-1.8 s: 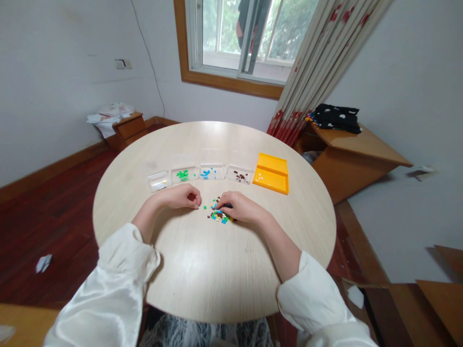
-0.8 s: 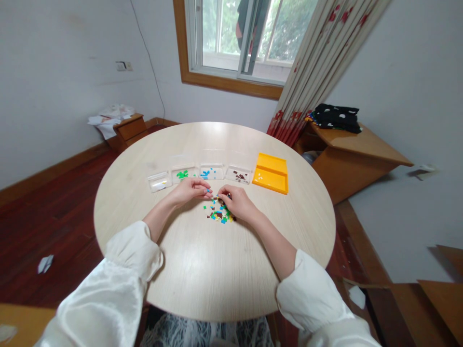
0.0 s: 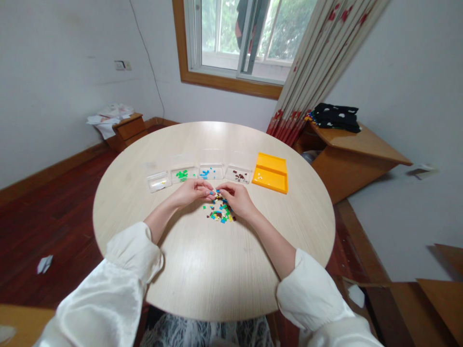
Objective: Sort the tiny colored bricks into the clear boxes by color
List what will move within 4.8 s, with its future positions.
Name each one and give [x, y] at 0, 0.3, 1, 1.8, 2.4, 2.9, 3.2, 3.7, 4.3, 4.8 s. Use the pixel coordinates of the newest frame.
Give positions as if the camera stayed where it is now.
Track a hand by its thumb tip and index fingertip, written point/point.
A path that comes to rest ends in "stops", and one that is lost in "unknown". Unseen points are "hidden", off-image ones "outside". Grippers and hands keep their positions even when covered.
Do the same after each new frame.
tiny blue brick: [217, 191] [215, 193] [214, 193] [214, 191] [214, 191] [215, 189] [207, 178] [207, 168] hidden hidden
left hand: [213, 194]/[212, 191] [214, 194]/[213, 191] [216, 194]/[213, 191] [216, 192]/[210, 188] [215, 193]/[212, 191] [215, 191]/[213, 190] [207, 178]/[206, 177] [203, 169]/[209, 168] [209, 177]/[205, 183] [214, 192]/[215, 194]
right hand: [221, 191]/[214, 191] [218, 191]/[211, 192] [217, 192]/[211, 192] [216, 192]/[211, 191] [215, 192]/[212, 191] [216, 190]/[214, 188] [223, 186]/[219, 186] [230, 193]/[223, 194] [225, 200]/[222, 203] [226, 192]/[224, 193]

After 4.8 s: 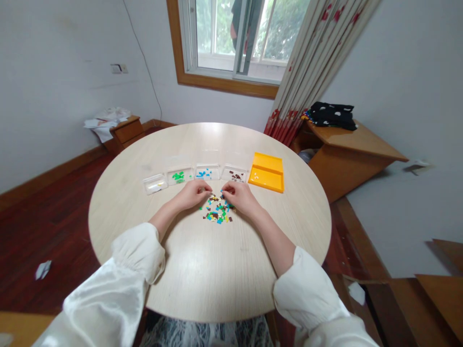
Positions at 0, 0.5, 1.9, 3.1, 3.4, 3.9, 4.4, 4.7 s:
small blue brick plate: [223, 196] [227, 188] [229, 196] [218, 192] stops
left hand: [210, 193]/[212, 195] [211, 204]/[211, 206] [212, 190]/[211, 189] [219, 191]/[218, 193] [216, 189]/[215, 190] stops
right hand: [223, 193]/[220, 193] [227, 190]/[223, 188] [223, 197]/[221, 200] [216, 187]/[214, 189] [220, 185]/[215, 182] [218, 185]/[217, 183] [216, 189]/[213, 188] [216, 191]/[213, 190]

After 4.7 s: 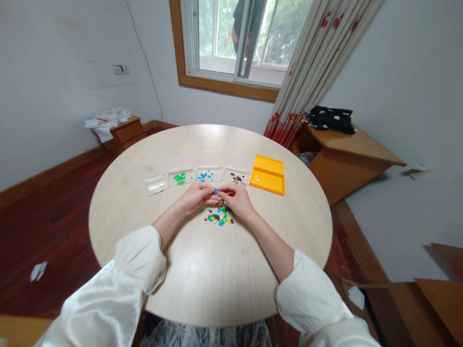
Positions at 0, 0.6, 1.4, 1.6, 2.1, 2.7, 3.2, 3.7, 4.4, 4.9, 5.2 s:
small blue brick plate: [216, 192] [206, 170] [207, 173] hidden hidden hidden hidden hidden hidden hidden hidden
left hand: [217, 190]/[216, 192] [207, 170]/[207, 172] [204, 169]/[210, 169] [207, 171]/[209, 172] [210, 189]/[208, 196] [212, 197]/[214, 200] [212, 202]/[213, 203] [209, 194]/[213, 193] [213, 198]/[212, 197] stops
right hand: [218, 193]/[215, 192] [224, 187]/[219, 184] [229, 189]/[222, 187] [227, 192]/[221, 193] [227, 197]/[223, 198] [227, 197]/[222, 198] [224, 199]/[219, 201] [226, 196]/[220, 199] [227, 198]/[221, 200] [225, 201]/[221, 203] [226, 195]/[222, 196]

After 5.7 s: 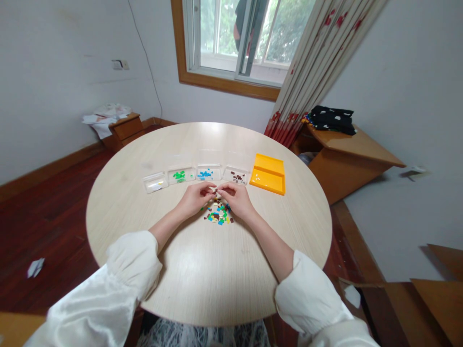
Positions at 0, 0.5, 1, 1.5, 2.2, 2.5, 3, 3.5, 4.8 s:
pinch of tiny brown bricks: [217, 191] [214, 193] [238, 173] [244, 173] hidden hidden hidden hidden hidden
left hand: [215, 196]/[217, 189] [215, 197]/[216, 188] [216, 195]/[216, 185] [216, 194]/[216, 186] [208, 196]/[217, 197] [211, 197]/[215, 197] [209, 197]/[213, 198] [203, 197]/[210, 196] [209, 192]/[212, 192]
right hand: [218, 191]/[215, 191] [215, 194]/[213, 195] [239, 174]/[236, 174] [245, 173]/[242, 173] [223, 193]/[217, 193] [221, 199]/[216, 201] [223, 200]/[216, 202] [223, 201]/[218, 202] [221, 197]/[215, 197]

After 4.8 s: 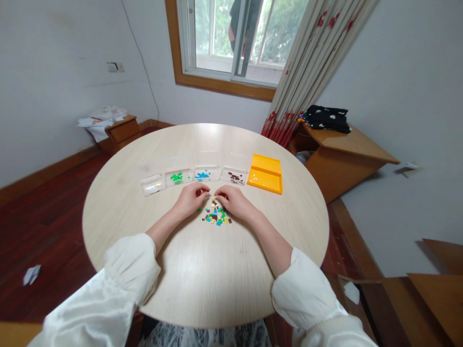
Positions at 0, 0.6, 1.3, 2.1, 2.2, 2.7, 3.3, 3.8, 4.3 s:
pinch of tiny brown bricks: [215, 199] [216, 201] [219, 191] [214, 190] [214, 190] [211, 191] [213, 189] [237, 174] [242, 175]
left hand: [207, 193]/[210, 193] [211, 202]/[214, 202] [210, 203]/[214, 205] [213, 191]/[213, 187] [213, 191]/[213, 188] [211, 191]/[213, 188] [212, 190]/[213, 186] [207, 183]/[211, 182] [206, 183]/[209, 182]
right hand: [219, 198]/[213, 198] [220, 201]/[215, 203] [220, 192]/[217, 193] [213, 191]/[216, 188] [213, 193]/[215, 189] [217, 194]/[212, 186] [218, 195]/[213, 183] [244, 174]/[245, 167] [250, 164]/[254, 171]

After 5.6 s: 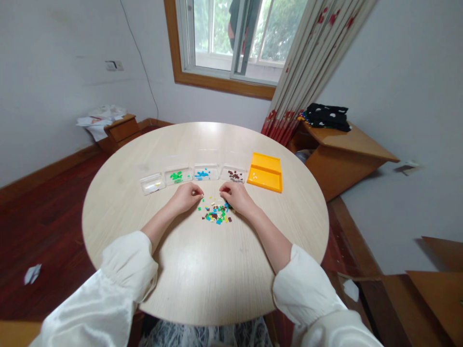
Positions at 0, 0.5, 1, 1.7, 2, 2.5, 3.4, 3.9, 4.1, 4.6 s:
bunch of tiny cream bricks: hidden hidden hidden [207, 196] [207, 197] [207, 195] [200, 188] [197, 181] [204, 185] [215, 198]
left hand: [203, 196]/[204, 198] [206, 188]/[204, 188] [205, 188]/[202, 188] [204, 198]/[211, 193] [203, 201]/[215, 192] [202, 201]/[215, 191] [201, 188]/[203, 181] [190, 171]/[202, 171] [202, 177]/[210, 177] [208, 181]/[215, 178]
right hand: [221, 193]/[218, 194] [223, 198]/[217, 197] [222, 201]/[217, 203] [218, 189]/[214, 191] [214, 194]/[209, 195] [215, 193]/[207, 189] [215, 204]/[209, 205] [219, 184]/[213, 182] stops

